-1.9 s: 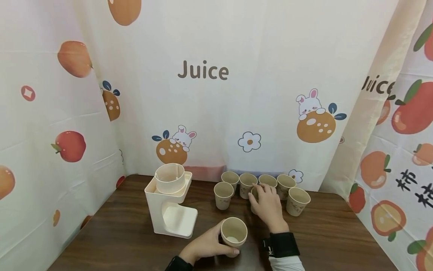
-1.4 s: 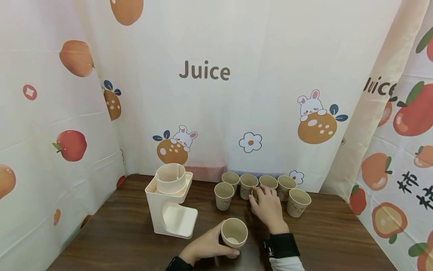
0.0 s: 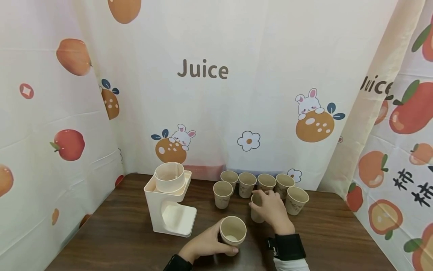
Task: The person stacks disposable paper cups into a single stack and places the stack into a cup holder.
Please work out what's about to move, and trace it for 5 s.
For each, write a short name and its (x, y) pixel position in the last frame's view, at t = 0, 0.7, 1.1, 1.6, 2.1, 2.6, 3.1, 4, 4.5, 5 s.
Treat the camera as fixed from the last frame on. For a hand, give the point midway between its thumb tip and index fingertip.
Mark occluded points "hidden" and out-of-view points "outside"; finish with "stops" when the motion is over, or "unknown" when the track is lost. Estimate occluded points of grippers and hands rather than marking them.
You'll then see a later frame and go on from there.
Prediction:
stack of beige paper cups: (233, 235) (233, 235) (233, 235) (233, 235) (232, 235) (231, 237) (231, 242) (230, 245) stops
beige paper cup: (258, 207) (259, 207) (258, 206) (257, 204) (254, 205) (244, 211) (236, 224) (230, 230) stops
right hand: (252, 200) (252, 199) (251, 198) (250, 197) (247, 199) (235, 209) (226, 221) (222, 232) (221, 234) (221, 235)

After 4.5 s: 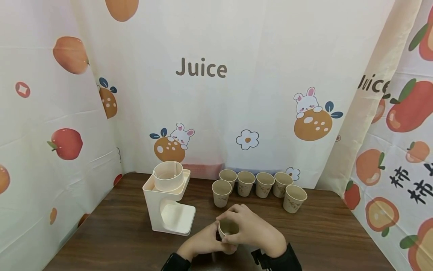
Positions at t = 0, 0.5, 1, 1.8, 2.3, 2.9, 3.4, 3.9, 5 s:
right hand: (220, 233) (220, 234) (221, 222) (230, 203) (227, 196) (214, 190) (212, 191) (211, 191) (216, 194)

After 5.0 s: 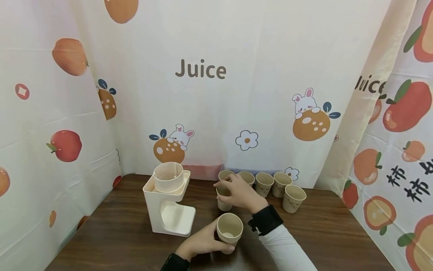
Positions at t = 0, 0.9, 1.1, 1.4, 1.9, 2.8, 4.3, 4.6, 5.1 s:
beige paper cup: (225, 196) (234, 199) (236, 199) (236, 206) (233, 217) (228, 228) stops
right hand: (216, 194) (225, 195) (227, 196) (226, 203) (222, 213) (219, 229) (230, 216) (246, 206) (261, 199)

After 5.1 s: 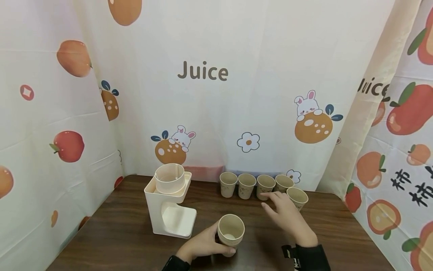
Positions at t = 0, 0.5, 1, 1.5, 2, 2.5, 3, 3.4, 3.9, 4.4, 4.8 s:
beige paper cup: (297, 198) (294, 201) (292, 203) (292, 203) (292, 204) (289, 206) (281, 204) (275, 204) (268, 204) (261, 205) (258, 204)
right hand: (263, 201) (284, 193) (288, 192) (288, 193) (289, 194) (286, 196) (278, 195) (270, 196) (262, 197) (254, 197) (250, 200)

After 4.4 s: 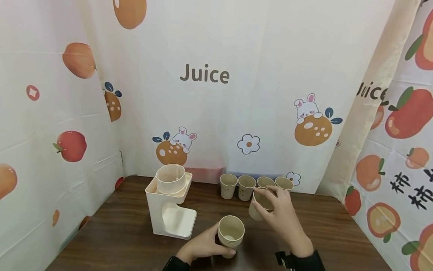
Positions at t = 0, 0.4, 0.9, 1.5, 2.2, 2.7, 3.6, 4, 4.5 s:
beige paper cup: (261, 205) (258, 204) (251, 206) (236, 219) (230, 227) stops
right hand: (254, 198) (250, 200) (245, 205) (226, 220) (220, 231) (221, 232) (224, 227) (229, 221) (237, 210)

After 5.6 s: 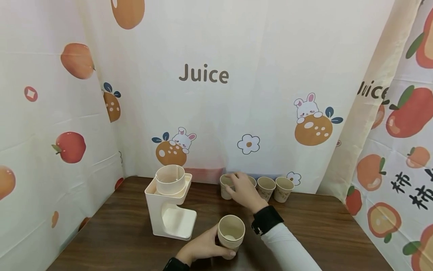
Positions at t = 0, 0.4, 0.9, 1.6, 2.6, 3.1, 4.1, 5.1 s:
beige paper cup: (227, 187) (227, 187) (227, 187) (225, 190) (228, 200) (232, 204) (237, 206) (247, 200)
right hand: (226, 182) (223, 179) (223, 180) (220, 184) (222, 195) (226, 202) (230, 204) (241, 198)

